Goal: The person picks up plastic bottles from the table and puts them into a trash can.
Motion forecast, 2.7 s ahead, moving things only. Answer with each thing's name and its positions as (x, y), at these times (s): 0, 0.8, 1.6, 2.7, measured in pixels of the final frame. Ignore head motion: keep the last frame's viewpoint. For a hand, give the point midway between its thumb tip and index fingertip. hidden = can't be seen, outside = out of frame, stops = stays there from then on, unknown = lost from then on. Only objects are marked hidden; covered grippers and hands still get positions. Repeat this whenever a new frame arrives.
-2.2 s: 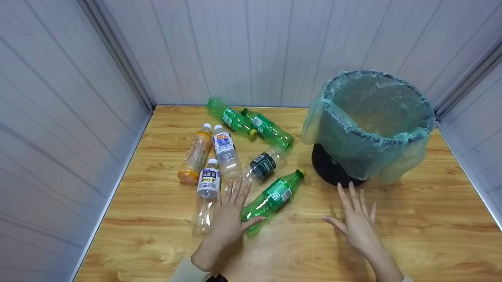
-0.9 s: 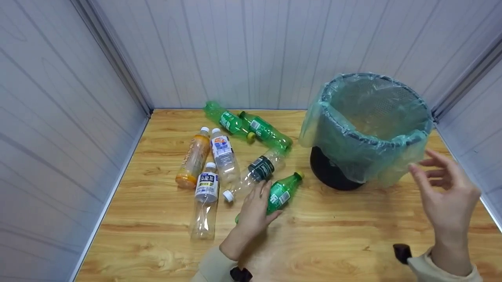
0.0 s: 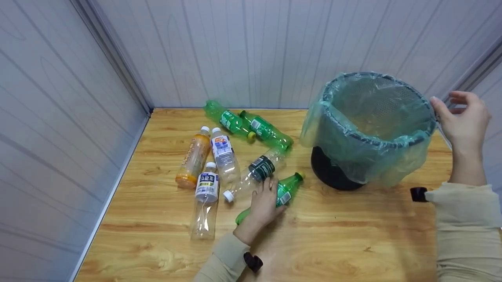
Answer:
green soda bottle with yellow cap: (269, 201) (270, 201) (275, 197) (291, 161)
left hand: (279, 191) (279, 191) (282, 190) (291, 154)
right hand: (442, 95) (423, 99) stops

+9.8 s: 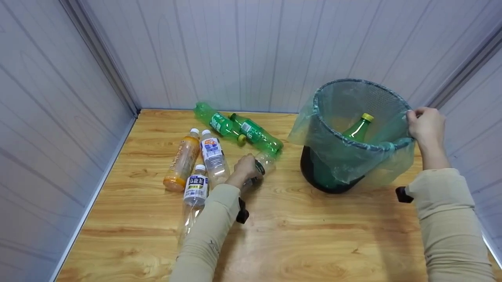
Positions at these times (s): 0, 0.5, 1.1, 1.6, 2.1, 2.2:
clear bottle with dark green label: (253, 172) (256, 168) (257, 163) (263, 151) (275, 133) (279, 128)
left hand: (255, 168) (257, 167) (258, 155) (262, 139) (272, 124) (274, 121)

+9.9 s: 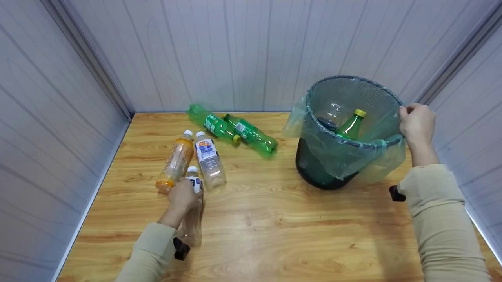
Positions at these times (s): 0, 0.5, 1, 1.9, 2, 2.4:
clear oolong tea bottle with white and navy label: (192, 206) (192, 208) (192, 206) (221, 194) (226, 192) (245, 178)
left hand: (192, 188) (190, 189) (188, 187) (216, 174) (221, 172) (238, 163)

